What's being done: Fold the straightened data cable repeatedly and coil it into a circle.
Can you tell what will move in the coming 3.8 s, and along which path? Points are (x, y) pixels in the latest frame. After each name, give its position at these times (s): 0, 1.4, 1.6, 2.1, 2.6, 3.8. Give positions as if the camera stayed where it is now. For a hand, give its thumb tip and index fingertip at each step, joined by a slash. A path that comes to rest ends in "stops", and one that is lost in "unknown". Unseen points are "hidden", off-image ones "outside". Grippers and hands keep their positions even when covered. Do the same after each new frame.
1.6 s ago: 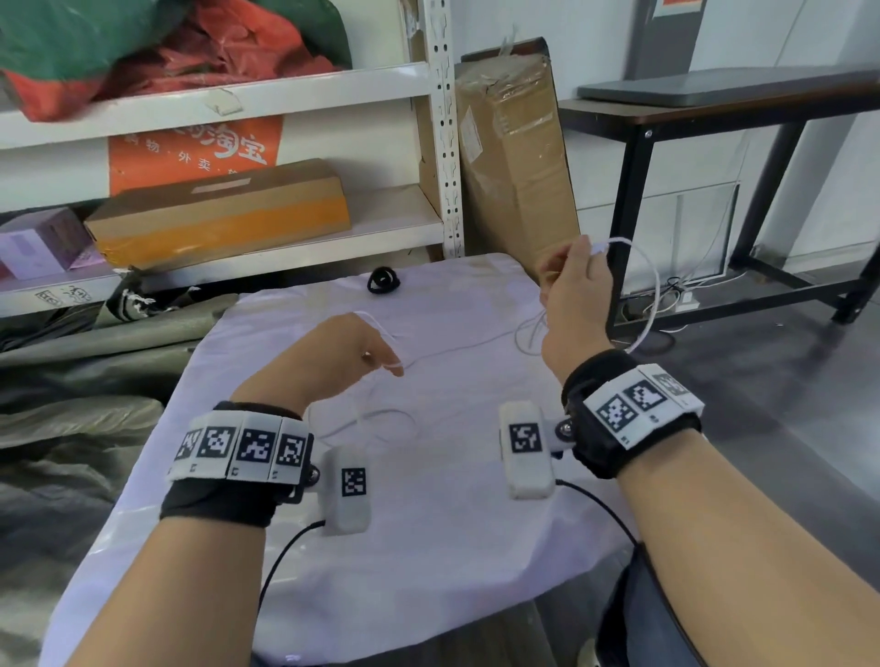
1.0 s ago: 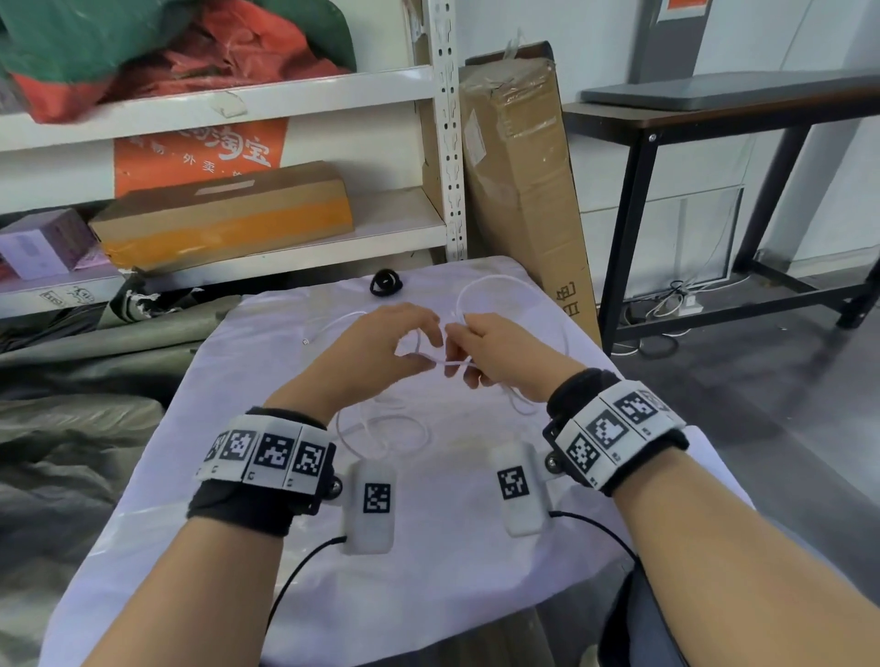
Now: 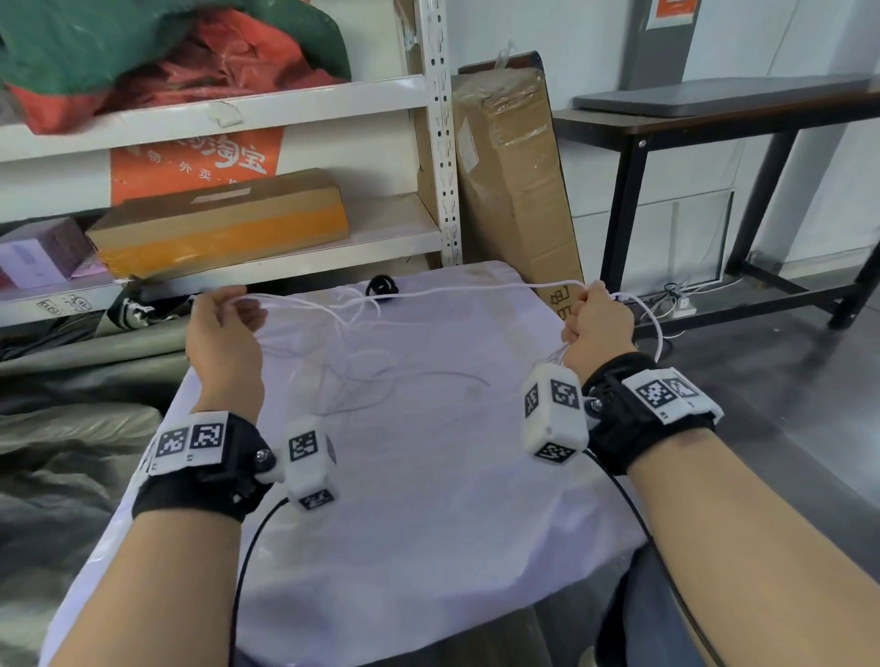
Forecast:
white data cable: (413, 293) (434, 277) (423, 315) (420, 326) (433, 345) (431, 352)
left hand: (218, 310)/(242, 292) (300, 353)/(333, 342) (344, 302)/(358, 280) (347, 304)/(365, 328) (302, 348)/(297, 369) (390, 295)/(394, 316)
right hand: (591, 288)/(578, 299) (513, 286)/(506, 304) (484, 293)/(481, 316) (532, 280)/(531, 283) (643, 305)/(628, 297) (427, 321)/(433, 362)

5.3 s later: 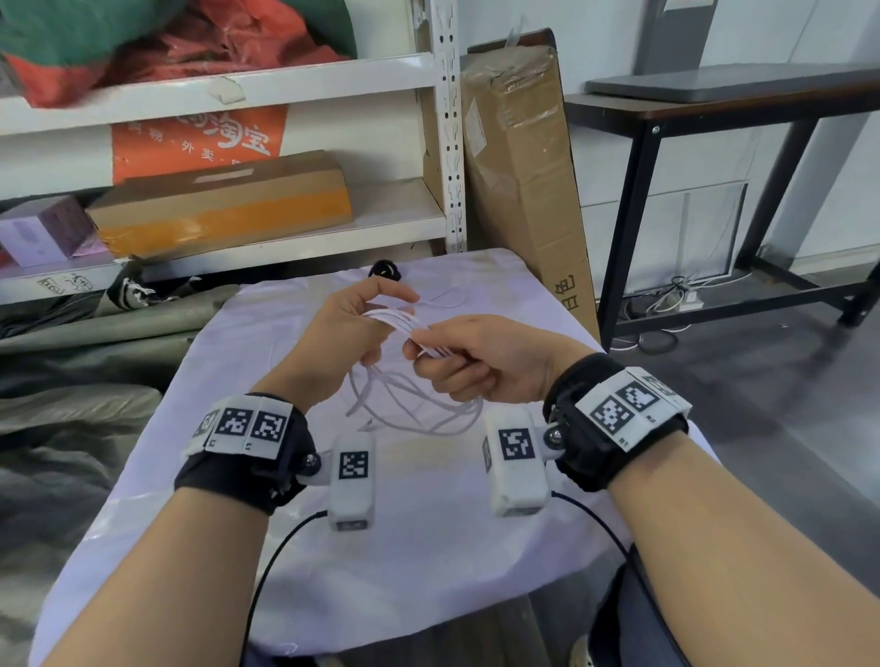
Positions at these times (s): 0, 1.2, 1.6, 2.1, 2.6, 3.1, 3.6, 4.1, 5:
white data cable: (413, 364) (410, 351) (406, 359) (410, 352) (434, 338) (478, 331) (479, 351) (465, 413) (428, 375)
left hand: (400, 322)/(416, 303) (384, 306)/(394, 323) (383, 312)/(395, 324) (390, 294)/(398, 309) (404, 304)/(420, 343) (366, 362)/(367, 371) (370, 330)/(378, 344) (429, 374)/(439, 372) (386, 271)/(403, 274)
right hand: (411, 331)/(410, 362) (437, 303)/(419, 336) (419, 325)/(406, 359) (436, 286)/(421, 317) (483, 240)/(486, 254) (622, 281)/(611, 272) (643, 270)/(632, 259) (539, 254)/(514, 268) (424, 349)/(420, 380)

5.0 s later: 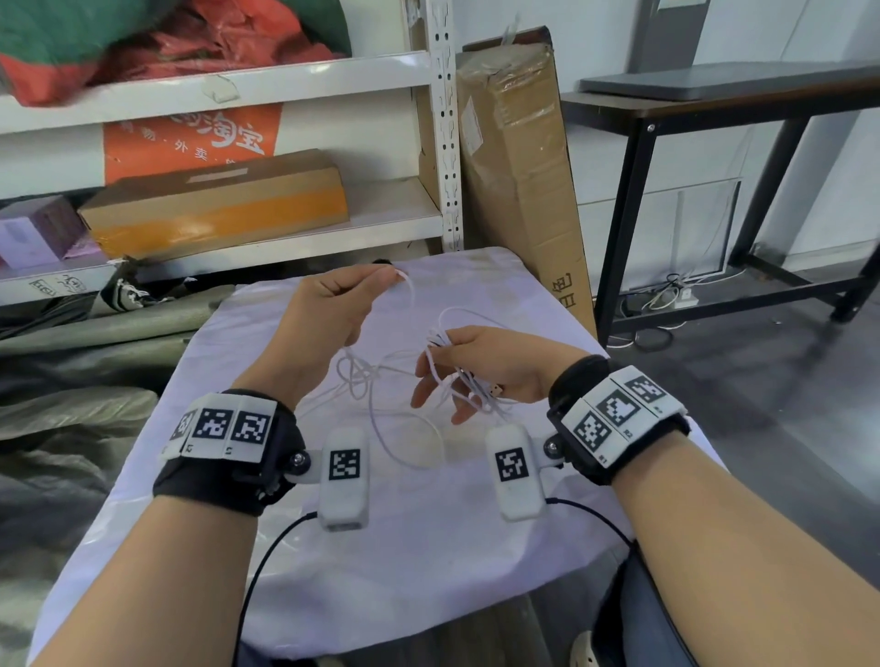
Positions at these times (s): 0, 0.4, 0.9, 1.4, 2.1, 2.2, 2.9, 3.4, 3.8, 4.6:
white data cable: (429, 374) (436, 352) (429, 346) (432, 356) (438, 346) (434, 352) (471, 297) (467, 277) (500, 315) (441, 358)
left hand: (385, 270)/(403, 273) (426, 302)/(446, 308) (430, 314)/(434, 289) (432, 367)/(444, 363) (420, 338)/(412, 336) (407, 333)/(408, 335) (372, 324)/(373, 345) (295, 280)/(304, 283) (307, 299)/(317, 291) (375, 266)/(394, 279)
right hand: (425, 348)/(420, 379) (439, 309)/(424, 332) (450, 273)/(452, 323) (448, 272)/(467, 320) (476, 259)/(481, 290) (470, 268)/(466, 303) (547, 230)/(568, 245) (600, 272)/(609, 278) (564, 269)/(569, 278) (451, 290)/(452, 322)

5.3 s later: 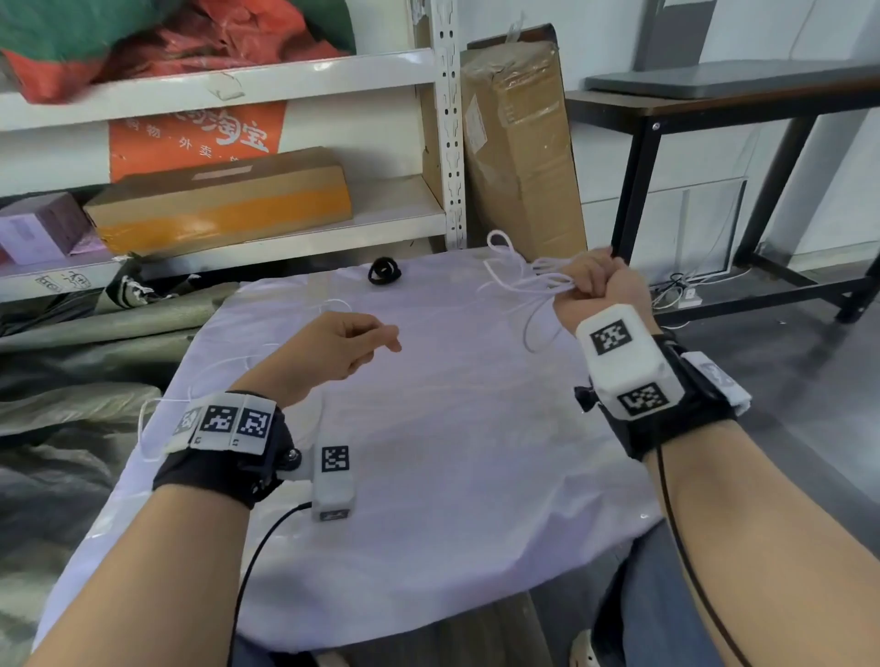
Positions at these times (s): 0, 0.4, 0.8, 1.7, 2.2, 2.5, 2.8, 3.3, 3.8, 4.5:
white data cable: (525, 285) (540, 322) (525, 339) (452, 360) (479, 318) (502, 309) (499, 306) (492, 310) (498, 305) (428, 348)
left hand: (397, 326)/(397, 354) (380, 367)/(383, 385) (398, 402)/(415, 400) (412, 300)/(421, 324) (382, 338)/(394, 329) (321, 303)/(340, 310) (257, 304)/(269, 288) (264, 290)/(290, 295) (322, 301)/(294, 289) (417, 276)/(423, 275)
right hand: (592, 246)/(606, 255) (638, 284)/(639, 277) (596, 251)/(589, 254) (436, 303)/(436, 357) (529, 244)/(525, 259) (575, 257)/(578, 267) (604, 277)/(600, 275) (599, 261)/(587, 267) (537, 240)/(519, 265) (436, 287)/(435, 329)

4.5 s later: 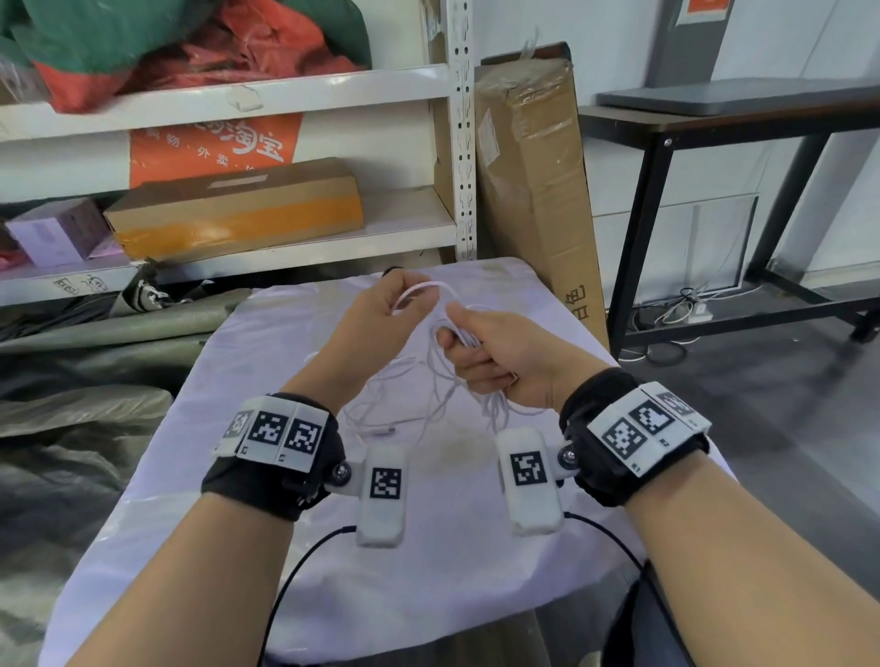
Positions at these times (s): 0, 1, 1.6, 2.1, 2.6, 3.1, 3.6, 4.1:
white data cable: (440, 360) (440, 365) (463, 352) (483, 347) (556, 347) (561, 356) (528, 340) (572, 338)
left hand: (430, 288)/(436, 287) (429, 308)/(429, 318) (447, 386)/(455, 371) (448, 343)/(451, 375) (396, 388)/(393, 398) (375, 345)/(385, 359) (473, 338)/(473, 329) (463, 373)/(471, 383)
right hand: (449, 299)/(448, 341) (456, 284)/(457, 327) (497, 262)/(512, 278) (551, 271)/(569, 289) (662, 298)/(652, 278) (659, 280)/(647, 258) (570, 251)/(553, 248) (654, 279)/(652, 262)

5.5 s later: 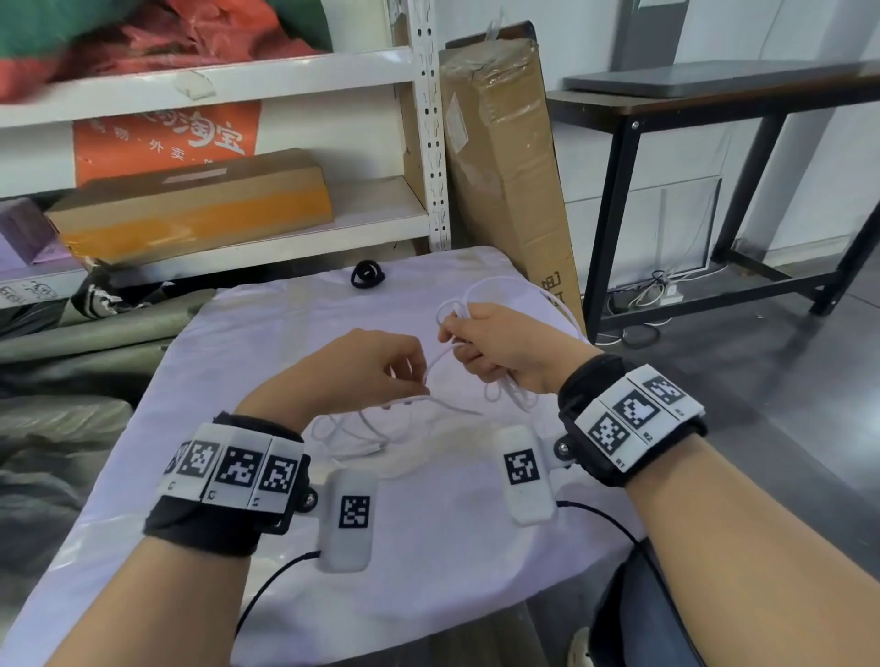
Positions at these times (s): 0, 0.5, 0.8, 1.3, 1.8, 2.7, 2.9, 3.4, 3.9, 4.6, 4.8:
white data cable: (461, 351) (453, 357) (446, 360) (432, 368) (413, 375) (456, 325) (506, 318) (547, 336) (553, 333) (534, 339) (515, 335)
left hand: (430, 389)/(421, 382) (373, 367)/(389, 335) (343, 324)/(364, 321) (437, 374)/(447, 301) (393, 326)/(395, 328) (412, 318)/(411, 361) (386, 368)/(387, 378) (322, 346)/(328, 355) (329, 329)/(340, 351) (306, 351)/(339, 349) (381, 311)/(395, 298)
right hand: (447, 327)/(444, 342) (436, 333)/(451, 348) (435, 334)/(452, 362) (411, 323)/(427, 352) (403, 306)/(408, 356) (503, 246)/(515, 262) (570, 255)/(588, 270) (624, 282)/(620, 272) (616, 288)/(618, 286) (562, 267)/(553, 267) (541, 260)/(530, 268)

